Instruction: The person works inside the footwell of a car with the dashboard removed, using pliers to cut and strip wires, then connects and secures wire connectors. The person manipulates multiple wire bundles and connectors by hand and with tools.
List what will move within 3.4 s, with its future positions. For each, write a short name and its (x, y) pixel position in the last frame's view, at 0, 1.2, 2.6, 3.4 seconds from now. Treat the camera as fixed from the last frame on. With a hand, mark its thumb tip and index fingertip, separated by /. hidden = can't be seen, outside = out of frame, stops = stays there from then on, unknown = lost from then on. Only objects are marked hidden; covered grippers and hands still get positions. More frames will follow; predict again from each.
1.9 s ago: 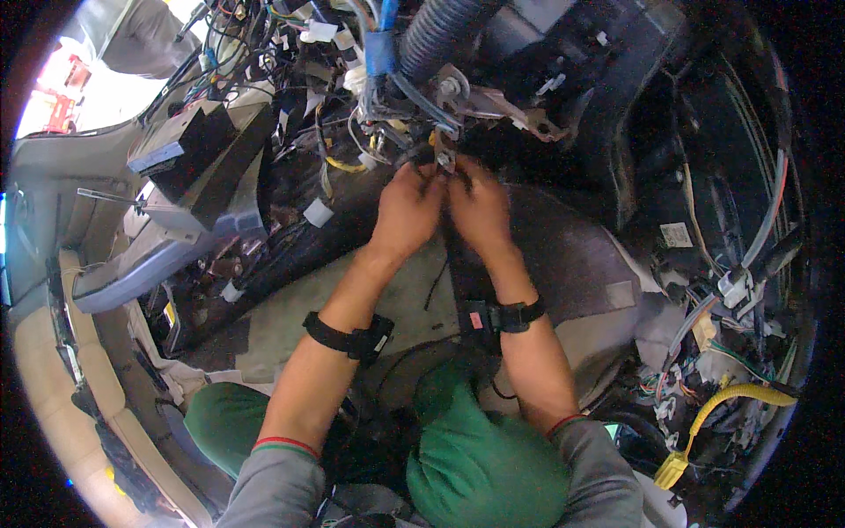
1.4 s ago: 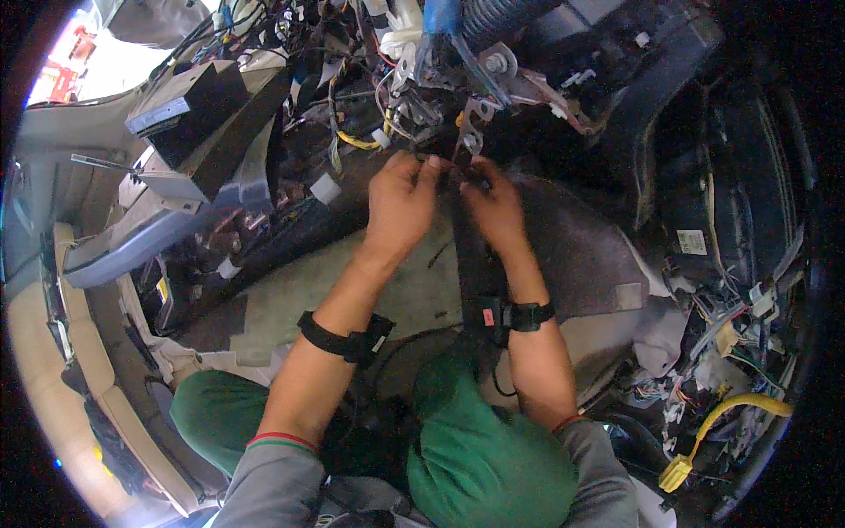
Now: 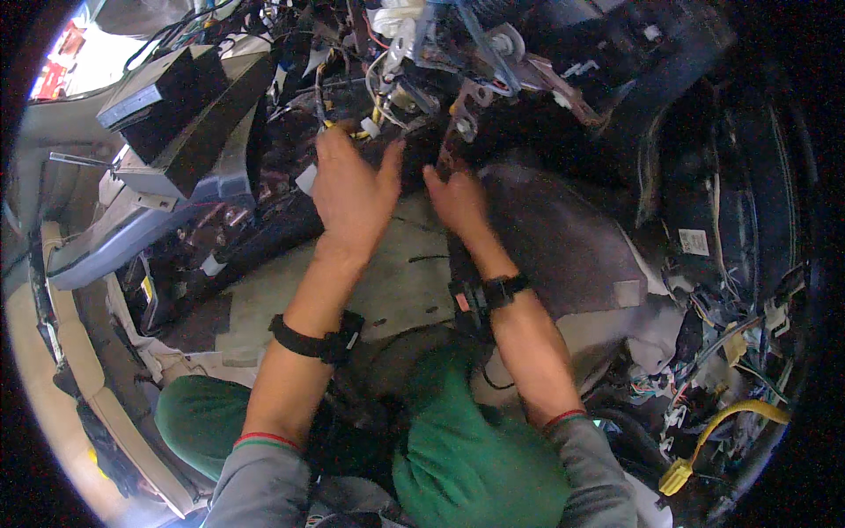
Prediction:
left hand: (394, 145)/(345, 124) (438, 125)/(420, 96) (404, 233)/(350, 233) (282, 209)/(266, 222)
right hand: (423, 172)/(444, 167) (403, 160)/(421, 121) (447, 165)/(464, 169) outside

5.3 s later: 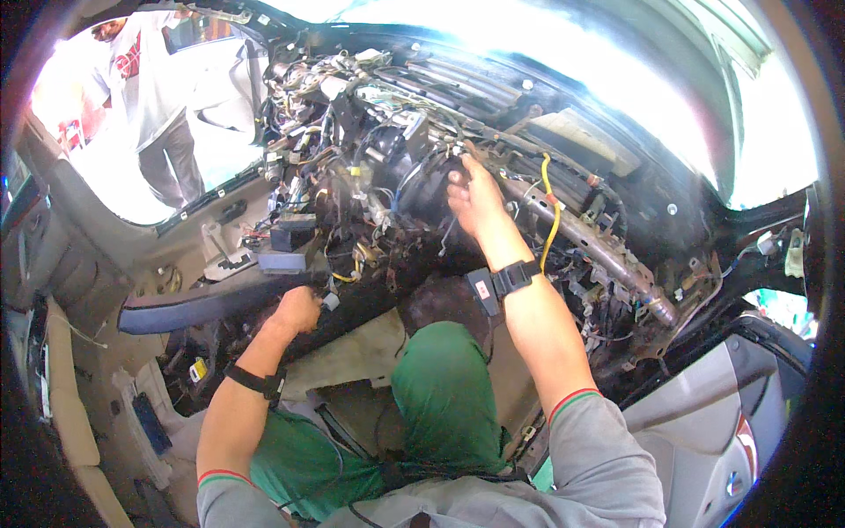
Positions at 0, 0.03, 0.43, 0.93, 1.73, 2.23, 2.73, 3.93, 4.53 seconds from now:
metal ring wrench: hidden hidden (398, 209) (308, 216) (335, 273) (328, 284) (328, 285) (354, 235) (422, 222)
left hand: (319, 300)/(311, 305) (321, 298)/(313, 305) (310, 294)/(306, 298) (300, 235)/(317, 258) (201, 478)/(205, 476) (281, 526)/(284, 524) outside (351, 261)/(352, 253) (401, 213)/(408, 224)
right hand: (465, 159)/(460, 153) (464, 161)/(459, 158) (402, 209)/(397, 207) (325, 205)/(323, 212) (334, 260)/(334, 267) (322, 270)/(325, 275) (323, 269)/(322, 273) (361, 296)/(363, 290) (437, 235)/(438, 233)

